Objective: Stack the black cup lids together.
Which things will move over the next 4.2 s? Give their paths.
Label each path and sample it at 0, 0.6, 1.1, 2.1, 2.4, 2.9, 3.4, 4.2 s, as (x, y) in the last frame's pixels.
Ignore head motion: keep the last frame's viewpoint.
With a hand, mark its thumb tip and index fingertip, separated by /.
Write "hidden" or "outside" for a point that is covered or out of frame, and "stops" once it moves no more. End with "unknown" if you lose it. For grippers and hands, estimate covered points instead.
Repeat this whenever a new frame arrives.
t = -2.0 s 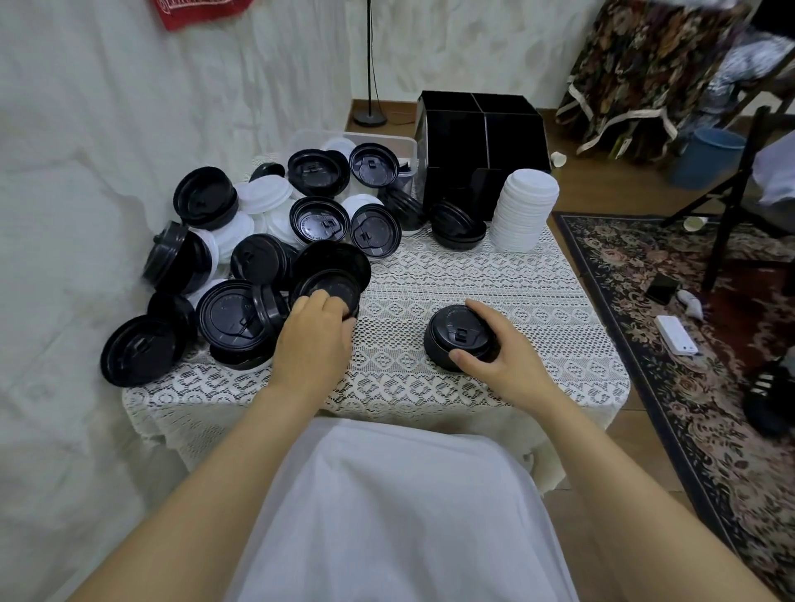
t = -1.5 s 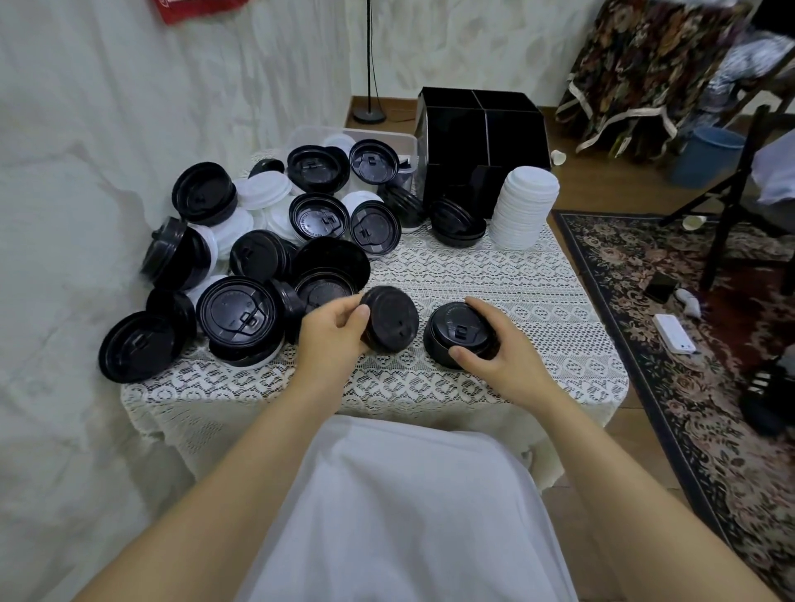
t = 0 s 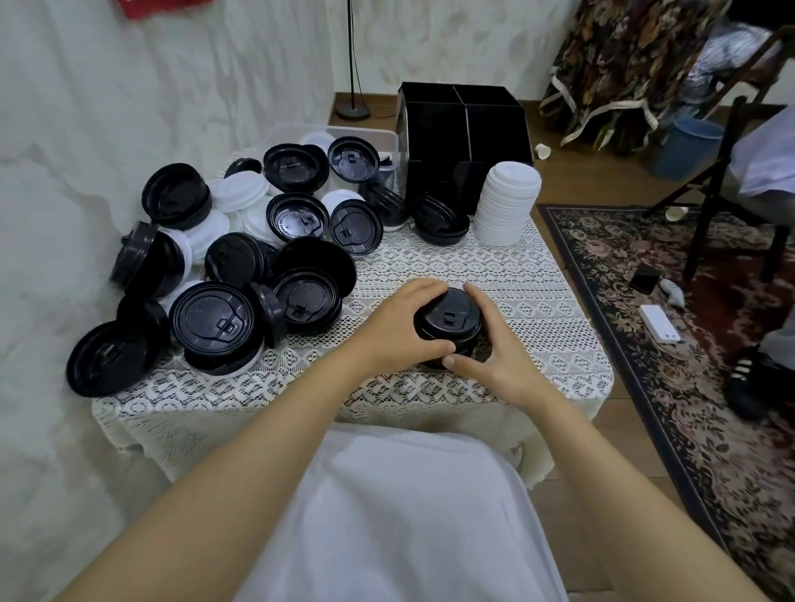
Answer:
black cup lid: (306, 298) (306, 298) (306, 298) (311, 295) (329, 276) (366, 340) (369, 340) (449, 317)
left hand: (451, 344)/(445, 280) (439, 350)/(440, 291) (434, 348)/(440, 298) (326, 322)/(317, 318) (333, 290)/(332, 290) (334, 344)/(332, 313) (385, 363)/(354, 296) (458, 346)/(442, 287)
right hand: (435, 355)/(463, 284) (443, 347)/(449, 295) (441, 351)/(448, 297) (441, 346)/(449, 294) (442, 347)/(449, 295) (441, 347)/(449, 295) (441, 349)/(449, 296) (456, 337)/(461, 284)

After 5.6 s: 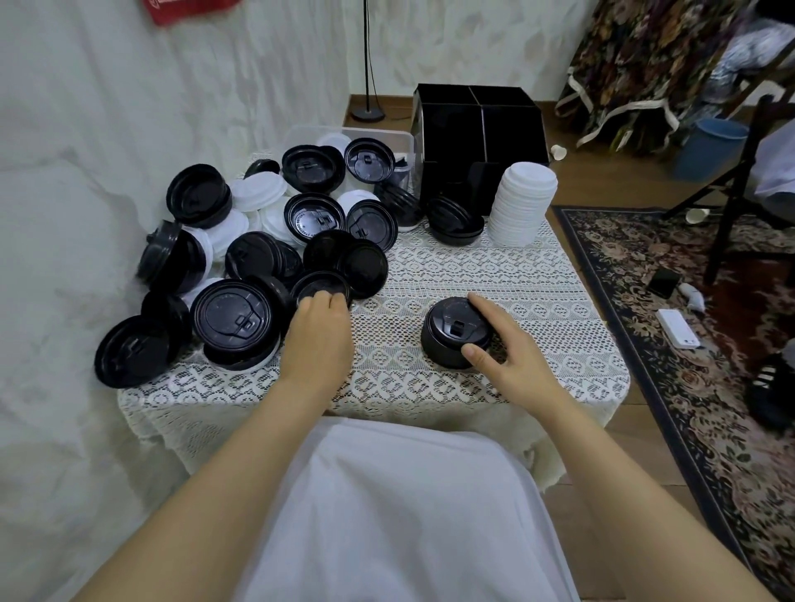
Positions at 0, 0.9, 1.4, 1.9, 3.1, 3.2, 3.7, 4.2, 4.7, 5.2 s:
black cup lid: (320, 294) (342, 287) (388, 344) (389, 348) (453, 310) (453, 316) stops
black cup lid: (363, 267) (363, 267) (363, 267) (363, 267) (363, 267) (363, 267) (363, 267) (363, 267) (379, 280) (376, 292)
left hand: (325, 330)/(332, 309) (348, 297)/(344, 290) (354, 327)/(363, 314) (405, 336)/(385, 298) (454, 342)/(445, 275) (454, 348)/(447, 283) (449, 348)/(451, 285) (445, 344)/(449, 289) (369, 328)/(376, 319) (370, 301)/(365, 284)

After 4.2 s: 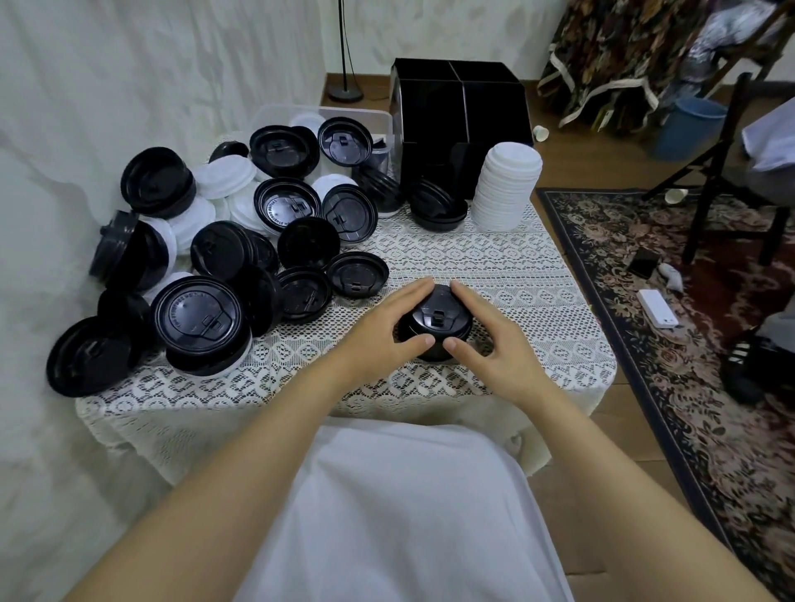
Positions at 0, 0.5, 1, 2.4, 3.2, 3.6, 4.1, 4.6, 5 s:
black cup lid: (356, 274) (356, 274) (353, 285) (413, 297) (442, 307) stops
black cup lid: (302, 293) (302, 293) (302, 293) (302, 293) (302, 293) (302, 293) (302, 293) (307, 280) (344, 264)
left hand: (429, 335)/(431, 278) (350, 321)/(357, 311) (348, 294)/(343, 275) (422, 327)/(398, 258) (446, 334)/(426, 271) (430, 331)/(423, 276) (354, 316)/(346, 279) (310, 316)/(323, 295) (341, 287)/(344, 269)

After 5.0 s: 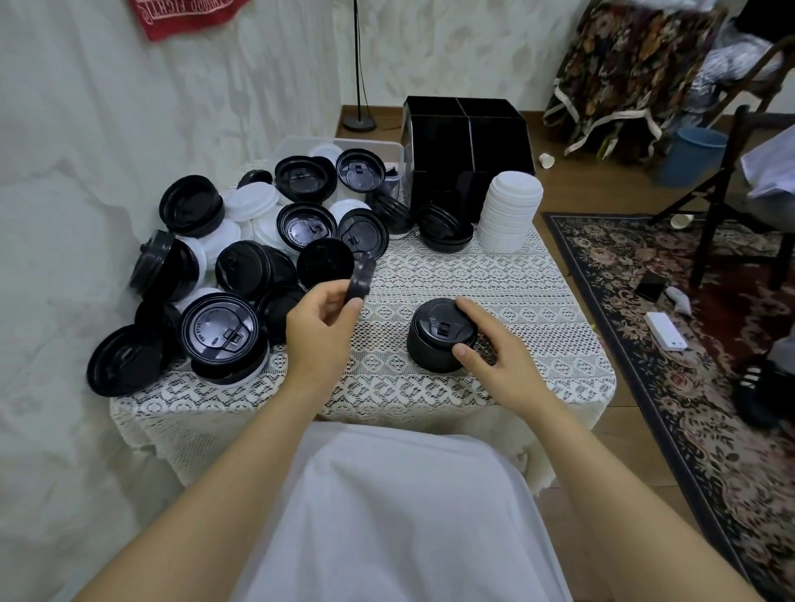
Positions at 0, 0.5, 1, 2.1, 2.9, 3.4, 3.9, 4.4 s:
black cup lid: (360, 279) (375, 348) (378, 359) (449, 321) (443, 322) (442, 325) (423, 308) (409, 311)
stack of black cup lids: (441, 340) (441, 340) (441, 340) (441, 340) (441, 340) (440, 342) (418, 326) (404, 330)
left hand: (356, 301)/(359, 285) (357, 357)/(351, 331) (377, 388)/(386, 315) (460, 347)/(442, 287) (449, 346)/(436, 289) (450, 347)/(437, 291) (413, 322)/(401, 284) (334, 333)/(340, 326)
right hand: (452, 343)/(457, 298) (452, 342)/(457, 297) (451, 343)/(456, 298) (461, 338)/(461, 292) (447, 354)/(445, 308) (429, 373)/(442, 306) (410, 360)/(419, 294) (399, 362)/(402, 299)

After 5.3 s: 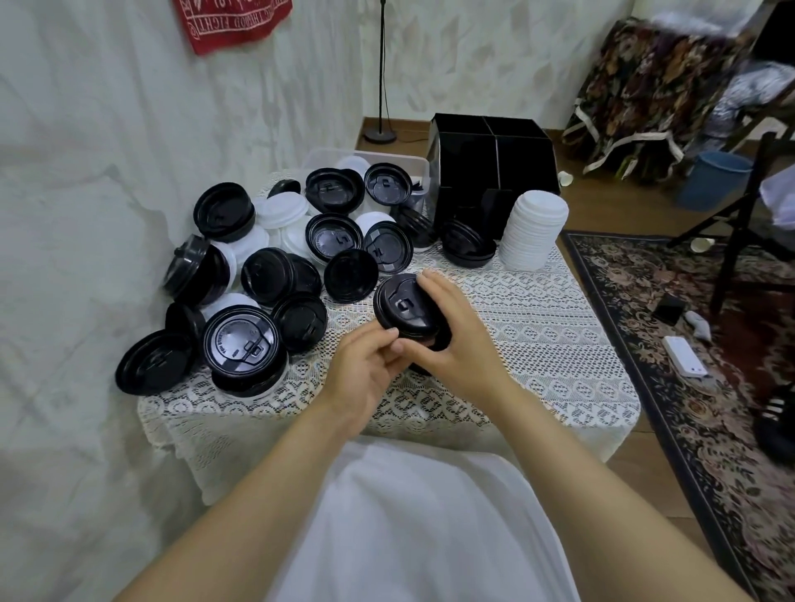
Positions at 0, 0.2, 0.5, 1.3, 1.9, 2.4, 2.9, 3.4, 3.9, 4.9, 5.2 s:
black cup lid: (407, 308) (418, 307) (457, 305) (436, 324) (435, 326) (434, 324) (422, 297) stops
black cup lid: (468, 240) (468, 240) (468, 240) (468, 240) (468, 240) (468, 240) (468, 240) (461, 240) (468, 239) (476, 313) (471, 310)
stack of black cup lids: (427, 346) (427, 346) (427, 346) (427, 346) (427, 346) (432, 338) (420, 309) stops
left hand: (399, 333)/(418, 324) (389, 318)/(418, 318) (434, 367)/(407, 303) (439, 351)/(413, 296) (430, 349)/(417, 299) (425, 367)/(424, 299) (431, 324)/(410, 274) stops
right hand: (394, 342)/(415, 278) (401, 332)/(421, 274) (448, 328)/(463, 278) (435, 346)/(426, 307) (431, 348)/(427, 312) (432, 373)/(425, 306) (419, 343)/(423, 275) (462, 244)/(467, 230) (464, 248)/(470, 251) (499, 316)/(503, 281) (475, 327)/(471, 287)

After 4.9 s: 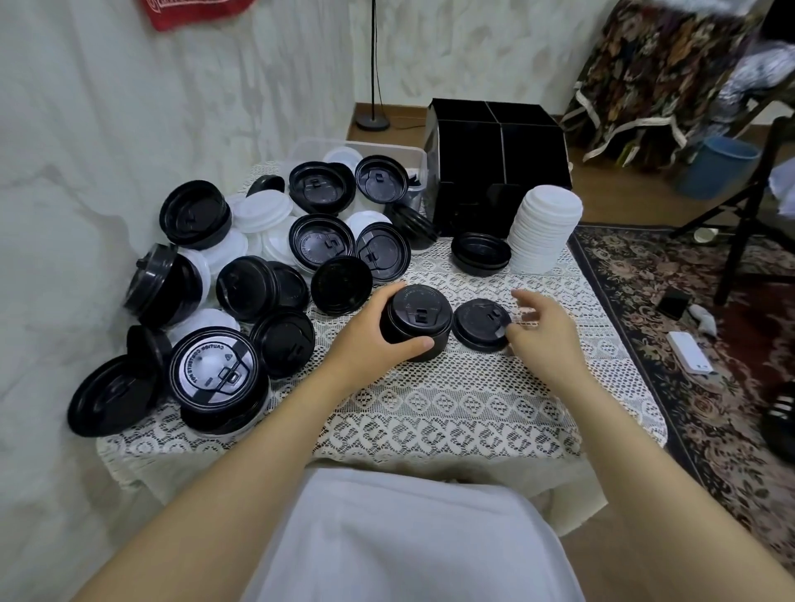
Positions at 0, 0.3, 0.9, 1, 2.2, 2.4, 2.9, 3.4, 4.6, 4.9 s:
black cup lid: (482, 324) (476, 320) (480, 326) (481, 327) (421, 308) stops
black cup lid: (479, 251) (479, 251) (479, 251) (479, 251) (479, 251) (479, 251) (479, 251) (479, 251) (482, 263) (495, 242)
left hand: (431, 338)/(408, 282) (432, 339)/(409, 282) (431, 338)/(408, 282) (431, 339)/(408, 283) (435, 341)/(409, 282) (421, 338)/(403, 272) (417, 312)/(423, 290) (418, 317)/(428, 295) stops
right hand: (507, 328)/(511, 288) (481, 341)/(476, 295) (466, 356)/(465, 291) (468, 354)/(468, 298) (413, 339)/(409, 287) (411, 341)/(409, 289) (410, 343)/(420, 279) (472, 262)/(473, 241) (480, 281)/(486, 286) (500, 250)/(500, 258)

